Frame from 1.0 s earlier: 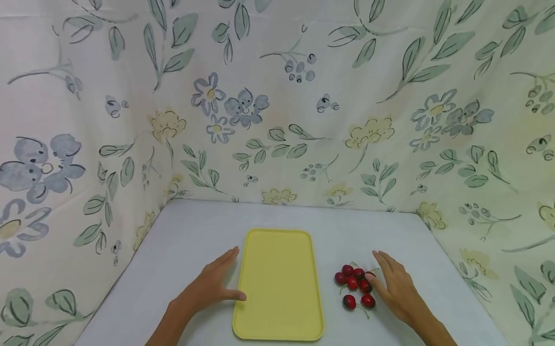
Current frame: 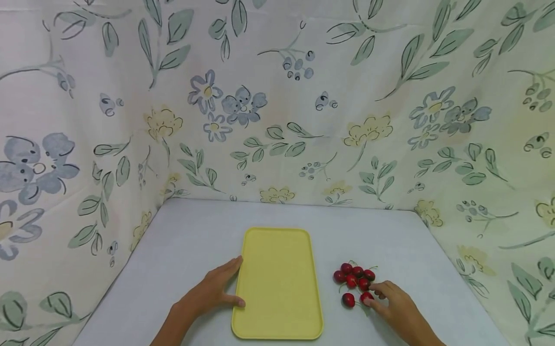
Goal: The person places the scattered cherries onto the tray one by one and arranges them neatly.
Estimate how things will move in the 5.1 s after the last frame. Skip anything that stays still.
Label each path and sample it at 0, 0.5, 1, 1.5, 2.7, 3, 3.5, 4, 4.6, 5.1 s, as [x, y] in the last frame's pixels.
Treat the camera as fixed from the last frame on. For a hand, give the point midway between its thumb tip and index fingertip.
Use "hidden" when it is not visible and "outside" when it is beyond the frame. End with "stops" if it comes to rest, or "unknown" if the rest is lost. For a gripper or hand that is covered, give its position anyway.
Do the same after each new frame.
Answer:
red cherry: [366, 299] [365, 298] [363, 291] [348, 285] [313, 271] [304, 270] [286, 271] [273, 273] [266, 272] [264, 273]
right hand: [366, 299] [364, 302] [362, 295] [347, 289] [311, 275] [302, 274] [283, 274] [270, 275] [262, 275] [261, 275]

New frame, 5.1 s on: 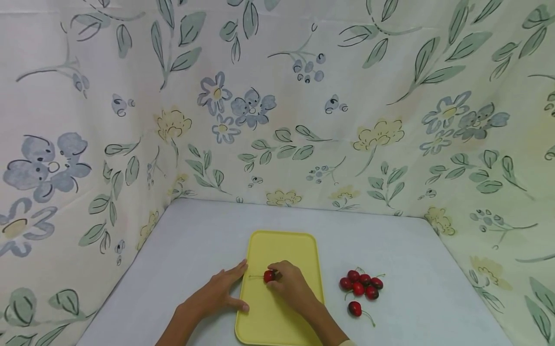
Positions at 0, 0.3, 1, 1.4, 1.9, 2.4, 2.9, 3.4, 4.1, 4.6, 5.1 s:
right hand: [266, 278] [267, 280] [277, 280] [289, 282] [306, 286] [321, 292] [339, 296] [350, 305] [348, 314] [349, 315] [349, 308]

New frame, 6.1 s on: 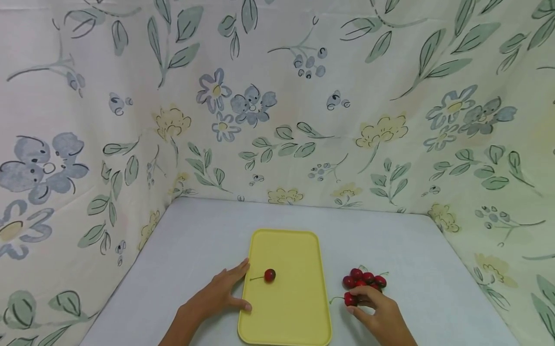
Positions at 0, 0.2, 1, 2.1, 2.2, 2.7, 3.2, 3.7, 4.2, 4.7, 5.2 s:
red cherry: [350, 299] [347, 298] [323, 296] [293, 296] [292, 295] [284, 292] [276, 292] [271, 291] stops
right hand: [347, 304] [343, 303] [321, 301] [291, 301] [288, 300] [280, 297] [271, 296] [267, 296] [265, 296] [264, 296] [269, 294]

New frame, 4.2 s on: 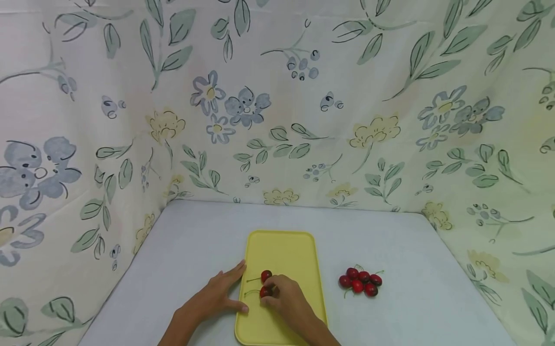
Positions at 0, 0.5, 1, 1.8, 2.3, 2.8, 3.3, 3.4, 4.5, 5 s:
right hand: [261, 297] [261, 297] [266, 295] [289, 290] [308, 288] [326, 288] [344, 287] [350, 285] [368, 288] [368, 294]

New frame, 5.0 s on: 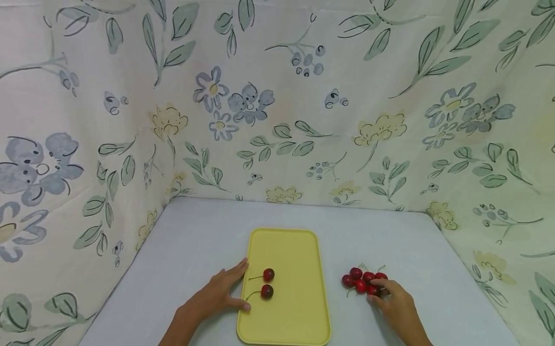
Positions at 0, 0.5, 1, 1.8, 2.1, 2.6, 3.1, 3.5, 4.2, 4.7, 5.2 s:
red cherry: [373, 290] [374, 289] [368, 288] [348, 287] [339, 289] [325, 292] [310, 295] [298, 298] [280, 303] [270, 306] [267, 307]
right hand: [371, 294] [372, 292] [364, 290] [344, 290] [335, 293] [320, 295] [305, 300] [293, 303] [276, 307] [265, 310] [262, 311]

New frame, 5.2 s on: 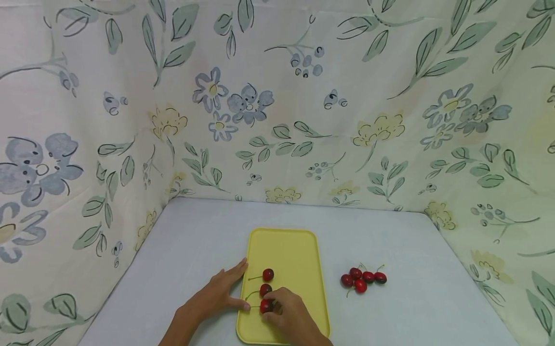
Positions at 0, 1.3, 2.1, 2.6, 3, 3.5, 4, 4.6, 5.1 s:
right hand: [261, 311] [275, 308] [324, 287] [352, 281] [370, 278] [379, 277] [381, 279] [382, 279] [387, 277]

